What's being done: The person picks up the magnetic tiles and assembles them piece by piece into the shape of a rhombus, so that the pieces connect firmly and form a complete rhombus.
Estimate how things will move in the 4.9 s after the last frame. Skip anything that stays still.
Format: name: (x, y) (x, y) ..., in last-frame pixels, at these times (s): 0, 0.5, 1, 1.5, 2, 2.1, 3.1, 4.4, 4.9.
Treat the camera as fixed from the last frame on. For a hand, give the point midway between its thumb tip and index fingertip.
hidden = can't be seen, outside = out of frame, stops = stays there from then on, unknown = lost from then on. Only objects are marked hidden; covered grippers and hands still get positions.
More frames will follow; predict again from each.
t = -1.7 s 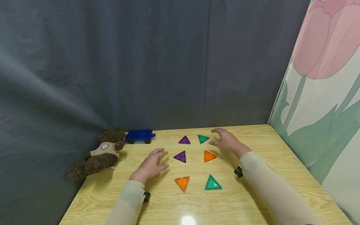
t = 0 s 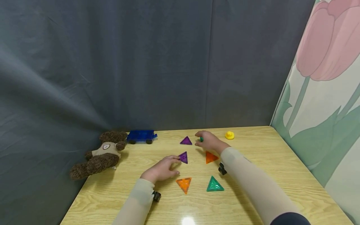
purple triangular magnetic tile: (183, 157) (177, 158) (172, 158) stops
purple triangular magnetic tile: (186, 141) (186, 141) (186, 141) (186, 141) (185, 142) (185, 142) (186, 148) stops
left hand: (185, 167) (179, 164) (174, 165) stops
right hand: (199, 139) (197, 141) (194, 142) (193, 144) stops

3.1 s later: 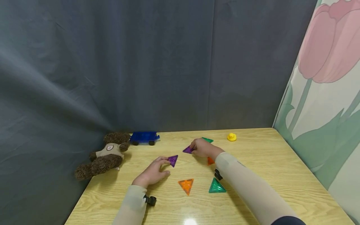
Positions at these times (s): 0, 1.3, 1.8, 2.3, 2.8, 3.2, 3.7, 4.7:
purple triangular magnetic tile: (173, 161) (175, 161) (176, 161) (176, 161) (179, 160) (180, 159) (183, 159) (185, 160)
left hand: (175, 166) (177, 168) (177, 168) (177, 167) (180, 167) (181, 167) (183, 166) (185, 166)

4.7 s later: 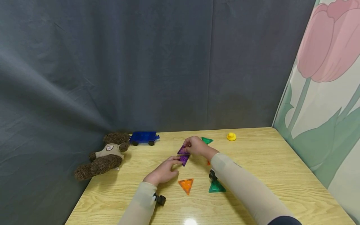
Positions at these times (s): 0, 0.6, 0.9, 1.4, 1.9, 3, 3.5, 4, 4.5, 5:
purple triangular magnetic tile: (183, 151) (182, 152) (182, 152) (183, 153) (186, 152) (189, 152) stops
left hand: (185, 166) (185, 166) (185, 166) (188, 168) (191, 175) (194, 187) (195, 187) (195, 187) (194, 184) (193, 183)
right hand: (188, 149) (188, 152) (190, 154) (193, 156) (196, 155) (200, 156) stops

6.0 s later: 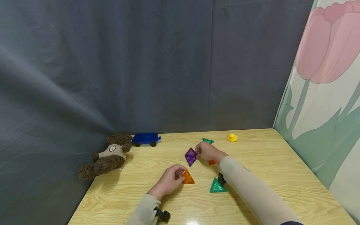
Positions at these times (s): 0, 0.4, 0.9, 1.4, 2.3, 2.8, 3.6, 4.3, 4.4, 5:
purple triangular magnetic tile: (191, 161) (190, 161) (190, 161) (188, 162) (186, 163) (184, 163) stops
purple triangular magnetic tile: (191, 153) (190, 153) (190, 153) (189, 154) (187, 155) (186, 156) (183, 157) stops
orange triangular magnetic tile: (188, 178) (186, 174) (181, 169) (176, 162) (173, 159) (173, 159) (176, 160) (176, 159) stops
left hand: (190, 175) (187, 171) (183, 166) (178, 161) (176, 157) (176, 157) (179, 158) (181, 160) stops
right hand: (201, 156) (200, 157) (200, 157) (199, 158) (197, 159) (195, 160) (193, 161) stops

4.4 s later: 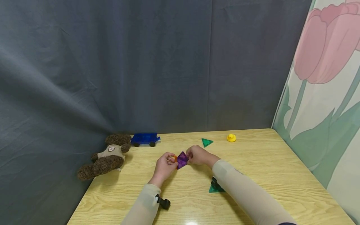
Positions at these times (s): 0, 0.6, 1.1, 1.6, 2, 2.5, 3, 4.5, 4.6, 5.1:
purple triangular magnetic tile: (182, 164) (182, 164) (183, 164) (182, 164) (181, 164) (179, 164) (175, 165) stops
purple triangular magnetic tile: (183, 157) (183, 159) (183, 159) (183, 159) (181, 158) (179, 159) (176, 159) (173, 158) stops
orange triangular magnetic tile: (175, 159) (177, 159) (177, 159) (177, 159) (176, 159) (173, 160) (170, 160) stops
orange triangular magnetic tile: (210, 162) (210, 162) (210, 162) (210, 162) (210, 162) (210, 162) (213, 159) (224, 159) stops
left hand: (181, 160) (183, 160) (184, 159) (182, 159) (181, 161) (179, 161) (175, 162) stops
right hand: (192, 161) (191, 162) (191, 162) (193, 161) (198, 161) (208, 159) (211, 162) (226, 161) (227, 161) (230, 160)

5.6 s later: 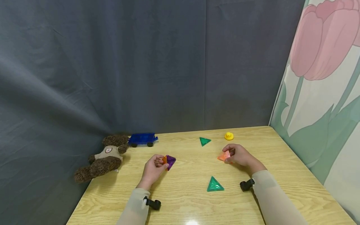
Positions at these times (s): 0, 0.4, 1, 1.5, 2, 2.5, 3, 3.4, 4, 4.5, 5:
orange triangular magnetic tile: (224, 156) (225, 156) (226, 154) (226, 153) (226, 151) (226, 152) (226, 152) (226, 151) (224, 150) (220, 152) (211, 153)
green triangular magnetic tile: (214, 185) (214, 185) (214, 185) (214, 185) (214, 185) (215, 185) (214, 183) (212, 181) (207, 176) (204, 173) (203, 172)
left hand: (170, 161) (170, 157) (190, 164) (209, 178) (216, 186) (218, 193) (216, 191) (214, 188) (209, 183) (206, 181) (205, 180)
right hand: (228, 156) (229, 153) (232, 151) (233, 150) (233, 149) (233, 149) (233, 149) (233, 149) (232, 149) (227, 149) (219, 151)

